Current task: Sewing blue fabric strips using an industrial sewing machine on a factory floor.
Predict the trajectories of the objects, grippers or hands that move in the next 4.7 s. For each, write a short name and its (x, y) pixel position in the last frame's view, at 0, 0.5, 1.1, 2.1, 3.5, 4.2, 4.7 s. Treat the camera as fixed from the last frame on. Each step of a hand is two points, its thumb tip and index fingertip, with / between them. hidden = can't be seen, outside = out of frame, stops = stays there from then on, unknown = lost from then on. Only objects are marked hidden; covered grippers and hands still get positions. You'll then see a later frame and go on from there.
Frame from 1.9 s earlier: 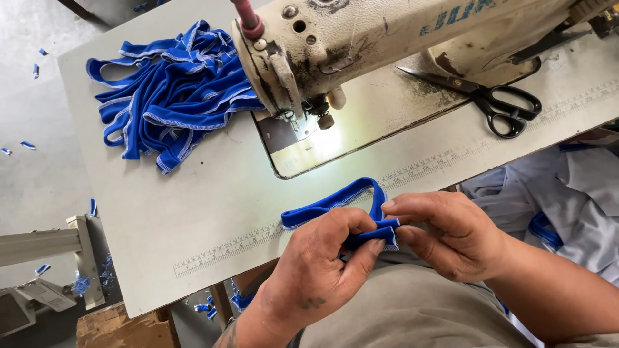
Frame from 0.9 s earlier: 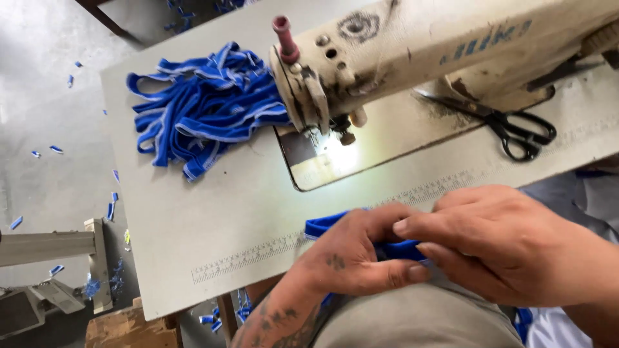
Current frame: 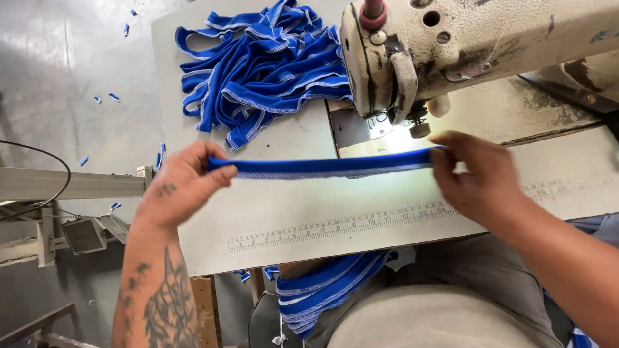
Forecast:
blue fabric strip with white stitching: (329, 168) (285, 127) (292, 124) (353, 153) (328, 131) (373, 158) (376, 159)
left hand: (236, 171)/(229, 166) (350, 142)/(351, 132) (366, 152)/(364, 148) (340, 142)/(339, 142) (365, 172)/(377, 160) (361, 183)/(381, 166) (366, 185)/(383, 169)
right hand: (437, 149)/(440, 147) (377, 144)/(385, 144) (407, 192)/(408, 168) (400, 215)/(386, 171) (397, 226)/(382, 168) (399, 217)/(388, 163) (397, 220)/(389, 163)

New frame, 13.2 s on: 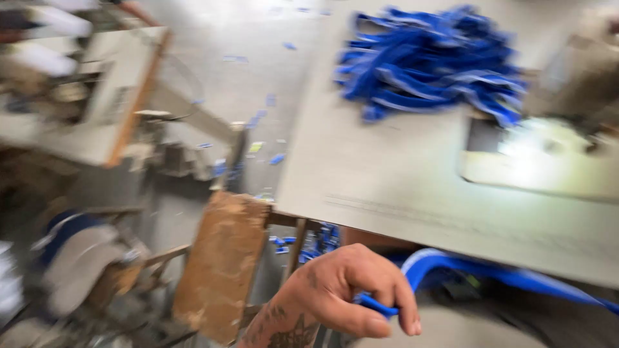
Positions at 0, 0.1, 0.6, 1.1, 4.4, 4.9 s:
blue fabric strip with white stitching: (484, 273) (520, 271) (545, 295) (539, 298) (494, 237) (428, 120)
left hand: (391, 329)/(372, 320) (482, 342)/(460, 329) (539, 307)/(533, 302) (536, 306)/(524, 292) (358, 217)/(353, 213) (392, 74)/(399, 49)

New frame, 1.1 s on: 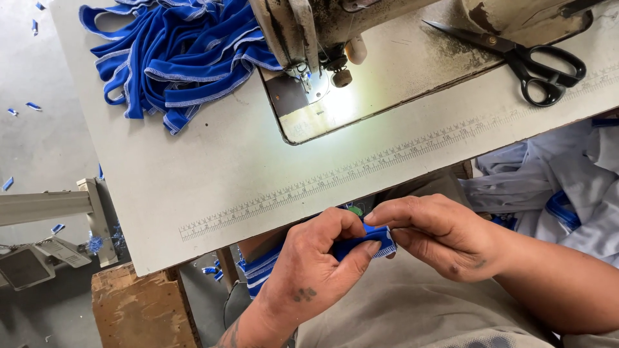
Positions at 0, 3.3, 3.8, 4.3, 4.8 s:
blue fabric strip with white stitching: (369, 240) (334, 191) (232, 104) (225, 97) (229, 95)
left hand: (373, 245)/(360, 239) (213, 245)/(207, 244) (168, 72)/(152, 43) (299, 117)/(300, 113) (300, 122)/(293, 113)
right hand: (401, 233)/(369, 219) (457, 134)/(454, 127) (316, 116)/(308, 105) (333, 121)/(347, 113) (331, 156)/(318, 125)

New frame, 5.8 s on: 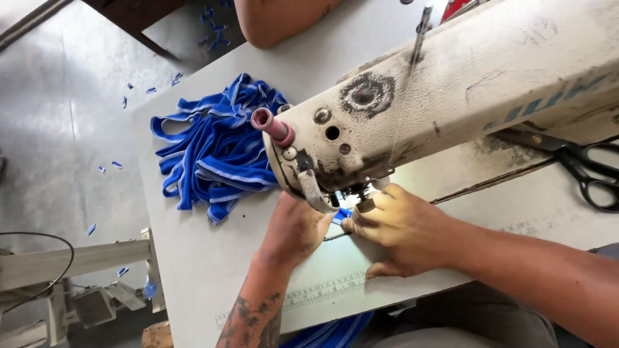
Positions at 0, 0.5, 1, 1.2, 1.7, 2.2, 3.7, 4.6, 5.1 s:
blue fabric strip with white stitching: (339, 216) (278, 182) (282, 188) (273, 184) (274, 185) (331, 212) (290, 193) (279, 183) (268, 177)
left hand: (339, 205)/(337, 183) (336, 204)/(334, 201) (341, 209)/(330, 217) (329, 208)/(321, 214) (329, 208)/(319, 215) (325, 206)/(325, 198) (337, 241)/(348, 227) (341, 236)/(348, 214) (338, 215)/(336, 198)
right hand: (362, 281)/(344, 223) (368, 262)/(357, 215) (367, 275)/(349, 220) (367, 280)/(358, 222) (367, 281)/(352, 221) (366, 286)/(351, 222) (370, 276)/(354, 218) (367, 262)/(355, 204) (358, 231)/(381, 181)

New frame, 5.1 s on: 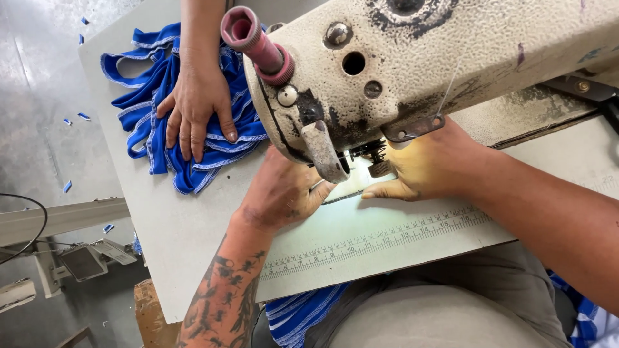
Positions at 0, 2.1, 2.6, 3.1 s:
blue fabric strip with white stitching: (253, 133) (244, 143) (236, 139) (238, 139)
left hand: (337, 179)/(334, 159) (345, 193)/(346, 159) (341, 189)/(341, 153) (341, 186)/(341, 151)
right hand: (360, 197)/(388, 139) (601, 100)/(603, 99) (598, 142)/(598, 112) (599, 118)/(601, 92)

